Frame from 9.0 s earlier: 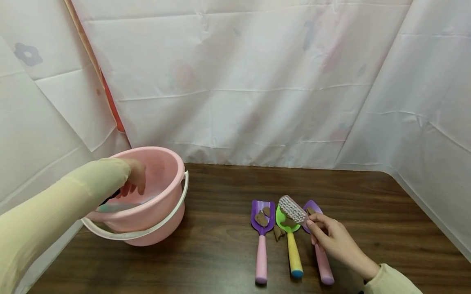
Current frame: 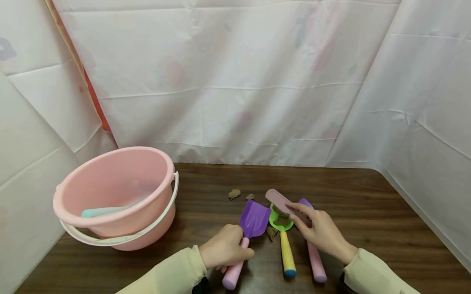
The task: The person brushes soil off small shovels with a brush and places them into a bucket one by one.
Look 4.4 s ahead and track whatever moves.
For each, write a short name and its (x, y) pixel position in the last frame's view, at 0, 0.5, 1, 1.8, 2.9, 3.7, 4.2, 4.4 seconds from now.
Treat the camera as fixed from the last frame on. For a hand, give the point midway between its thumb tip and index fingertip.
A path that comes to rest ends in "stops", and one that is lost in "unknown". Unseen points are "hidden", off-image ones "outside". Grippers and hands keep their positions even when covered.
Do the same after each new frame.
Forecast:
pink scrubbing brush: (282, 203) (254, 223) (270, 200) (272, 225) (277, 193) (277, 197) (284, 198) hidden
square purple shovel with pink handle: (246, 239) (249, 238) (249, 242) (251, 229) (252, 233) (254, 238) (254, 233) hidden
left hand: (238, 257) (240, 256) (241, 257) (244, 242) (245, 249) (246, 253) (247, 249) unknown
right hand: (283, 213) (258, 233) (272, 209) (270, 229) (280, 209) (280, 215) (287, 212) unknown

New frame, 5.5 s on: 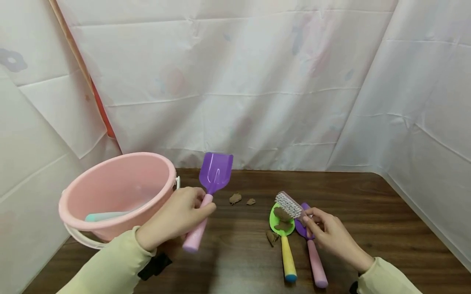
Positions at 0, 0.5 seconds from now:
square purple shovel with pink handle: (208, 196) (178, 183)
left hand: (202, 208) (167, 196)

